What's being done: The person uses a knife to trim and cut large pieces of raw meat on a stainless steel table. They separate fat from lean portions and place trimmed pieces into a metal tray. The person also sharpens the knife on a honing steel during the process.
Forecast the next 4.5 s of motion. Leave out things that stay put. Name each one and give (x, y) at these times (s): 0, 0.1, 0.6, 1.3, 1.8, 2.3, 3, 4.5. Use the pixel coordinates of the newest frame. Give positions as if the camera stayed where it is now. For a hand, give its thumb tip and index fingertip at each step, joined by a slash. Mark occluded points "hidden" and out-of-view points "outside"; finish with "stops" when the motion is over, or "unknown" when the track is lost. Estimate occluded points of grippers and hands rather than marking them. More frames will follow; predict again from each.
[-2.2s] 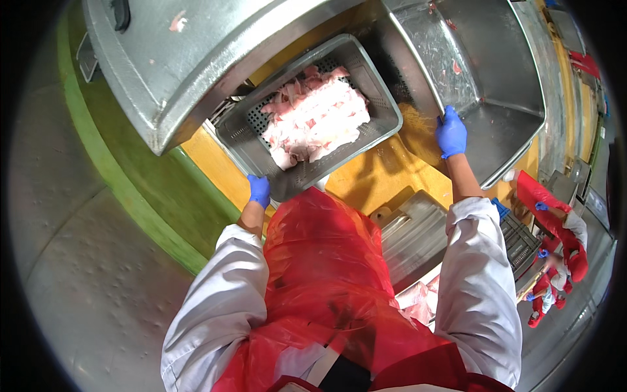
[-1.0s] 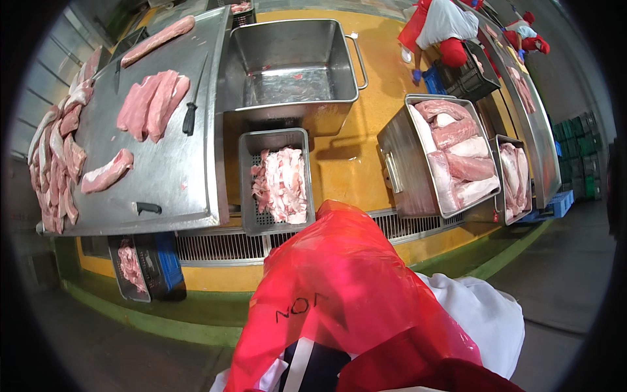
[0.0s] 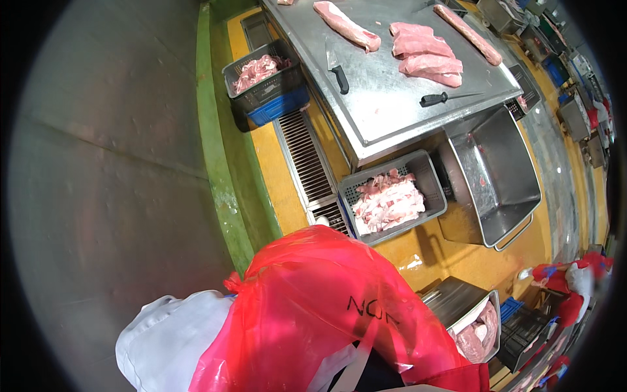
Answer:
large black-handled knife: (336, 71) (336, 71) (336, 71) (338, 68) (414, 61) (358, 37) (374, 38) (388, 49)
left hand: (295, 273)/(291, 271) (286, 276)/(283, 275) (212, 250)/(209, 250) (279, 56)/(278, 55) (374, 63)/(369, 68) (361, 72)/(360, 76) (369, 63)/(369, 66) (367, 63)/(366, 67)
right hand: (402, 297)/(401, 297) (401, 298)/(400, 299) (385, 312)/(386, 312) (348, 97)/(357, 96) (401, 96)/(412, 91) (375, 60)/(376, 57) (392, 62)/(394, 58) (403, 81)/(402, 62)

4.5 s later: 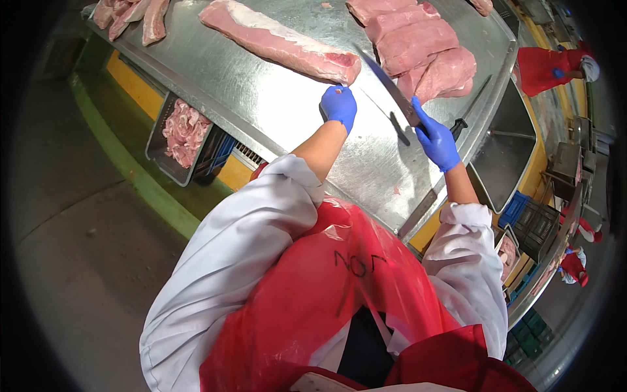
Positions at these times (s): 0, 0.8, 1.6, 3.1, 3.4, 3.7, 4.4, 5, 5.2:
large black-handled knife: (400, 100) (389, 104) (364, 87) (391, 118) (366, 86) (345, 65) (334, 67) (303, 90) (316, 65)
long pork loin with white fat: (279, 43) (279, 43) (279, 43) (265, 59) (267, 55) (260, 53) (278, 60) stops
left hand: (345, 89)/(346, 95) (339, 96)/(341, 101) (211, 58)/(214, 34) (352, 67)/(345, 59) (340, 53)/(328, 52) (335, 51)/(325, 52) (348, 47)/(340, 46) (354, 34)/(349, 36) (358, 38)/(356, 38)
right hand: (420, 130)/(414, 100) (428, 116)/(402, 99) (361, 109)/(374, 91) (375, 148)/(403, 126) (356, 108)/(380, 84) (339, 84)/(357, 60) (332, 81)/(349, 59) (296, 105)/(320, 79) (310, 74)/(341, 56)

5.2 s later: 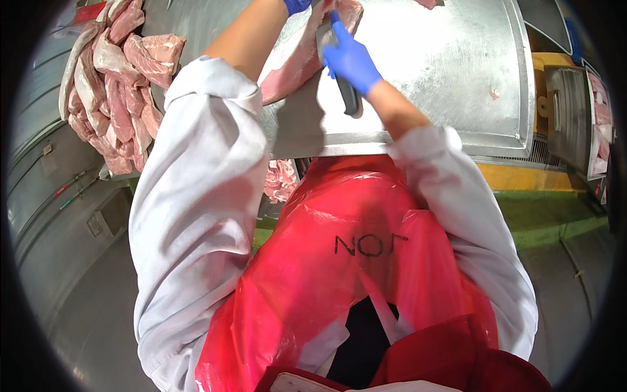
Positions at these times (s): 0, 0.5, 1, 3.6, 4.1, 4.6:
large black-handled knife: (325, 41) (324, 101) (300, 67) (231, 96) (201, 88) (221, 135)
long pork loin with white fat: (294, 65) (289, 68) (281, 78) (279, 67) stops
long strip of fat: (319, 8) hidden hidden hidden (87, 199) (99, 163)
right hand: (329, 54)/(334, 15) (330, 120)/(330, 77) (303, 83)/(312, 45) (233, 110)/(229, 87) (208, 112)/(212, 81) (235, 143)/(221, 117)

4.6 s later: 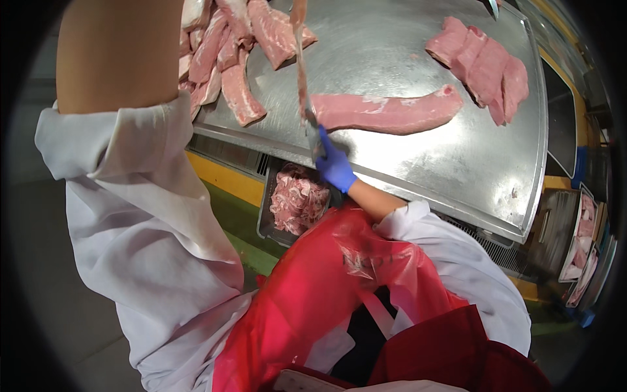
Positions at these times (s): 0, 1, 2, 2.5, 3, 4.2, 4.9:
large black-handled knife: (313, 132) (498, 217) (492, 176) (534, 201) (486, 183) (505, 248) (503, 191)
long strip of fat: (300, 49) (525, 168) (525, 168) (511, 148) (472, 182) (567, 251) hidden
small meat scrap: hidden (401, 141) (333, 171) hidden hidden hidden hidden
left hand: (208, 95)/(213, 94) (397, 151)/(390, 141) (337, 174)/(328, 169) (489, 147)/(487, 140) (441, 184)/(438, 183) (588, 224)/(591, 214) (348, 146)/(345, 143)
right hand: (321, 147)/(324, 118) (500, 241)/(506, 212) (498, 197)/(500, 176) (526, 222)/(540, 204) (499, 202)/(493, 180) (496, 271)/(512, 255) (499, 214)/(513, 192)

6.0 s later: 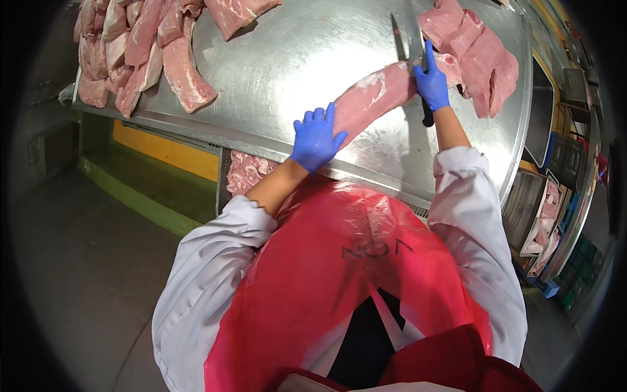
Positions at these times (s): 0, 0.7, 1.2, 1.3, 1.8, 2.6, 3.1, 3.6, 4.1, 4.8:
large black-handled knife: (424, 59) (388, 112) (427, 124) (415, 107) (373, 107) (347, 144) (322, 159) (317, 135) (386, 146) (460, 197)
long pork loin with white fat: (372, 96) (379, 94) (379, 94) (379, 94) (379, 94) (379, 94) (379, 94) (379, 94) (379, 94) (403, 85)
thin strip of pink meat: hidden hidden hidden hidden hidden (352, 82) (229, 169) (223, 182) hidden hidden
left hand: (343, 135)/(330, 111) (292, 83)/(279, 66) (382, 79)/(371, 68) (376, 74)/(367, 70) (370, 69)/(367, 72) (351, 66)/(351, 68) (165, 201)/(170, 178) (160, 225)/(162, 202) (235, 172)/(230, 157) (445, 62)/(438, 57)
right hand: (417, 65)/(429, 43) (387, 128)/(399, 101) (421, 148)/(442, 122) (410, 127)/(432, 103) (371, 129)/(386, 100) (354, 154)/(357, 120) (343, 181)/(335, 150) (334, 150)/(326, 118) (401, 184)/(405, 150) (444, 221)/(464, 207)

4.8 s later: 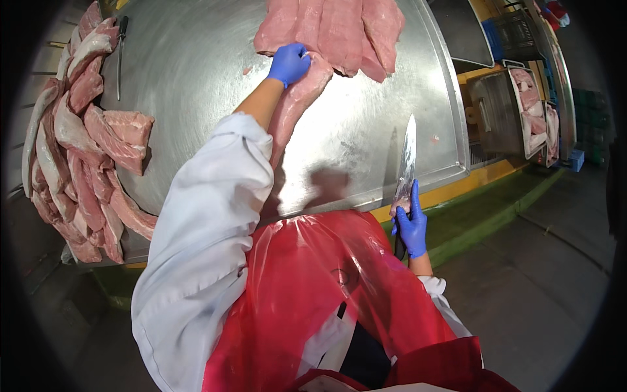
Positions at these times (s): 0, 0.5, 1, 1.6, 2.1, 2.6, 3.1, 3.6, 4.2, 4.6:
large black-handled knife: (405, 176) (331, 58) (308, 68) (313, 101) (300, 130) (291, 114) (318, 113) (283, 88) (281, 132) (277, 144)
long pork loin with white fat: (292, 106) (286, 119) (272, 136) stops
small sliver of fat: hidden (302, 73) (301, 62) (290, 40) (242, 66) (171, 120) hidden hidden hidden hidden
left hand: (312, 56)/(305, 55) (304, 73)/(301, 74) (304, 60)/(300, 60) (290, 43)/(289, 44) outside (145, 82)/(150, 70) (267, 96)/(264, 95) (269, 91)/(268, 99) (268, 93)/(269, 99) (260, 94)/(265, 94)
right hand: (400, 209)/(415, 183) (340, 80)/(341, 50) (315, 83)/(313, 56) (322, 109)/(312, 80) (315, 142)/(303, 114) (298, 124)/(296, 96) (327, 139)/(328, 102) (294, 105)/(289, 74) (288, 144)/(287, 113) (285, 153)/(282, 121)

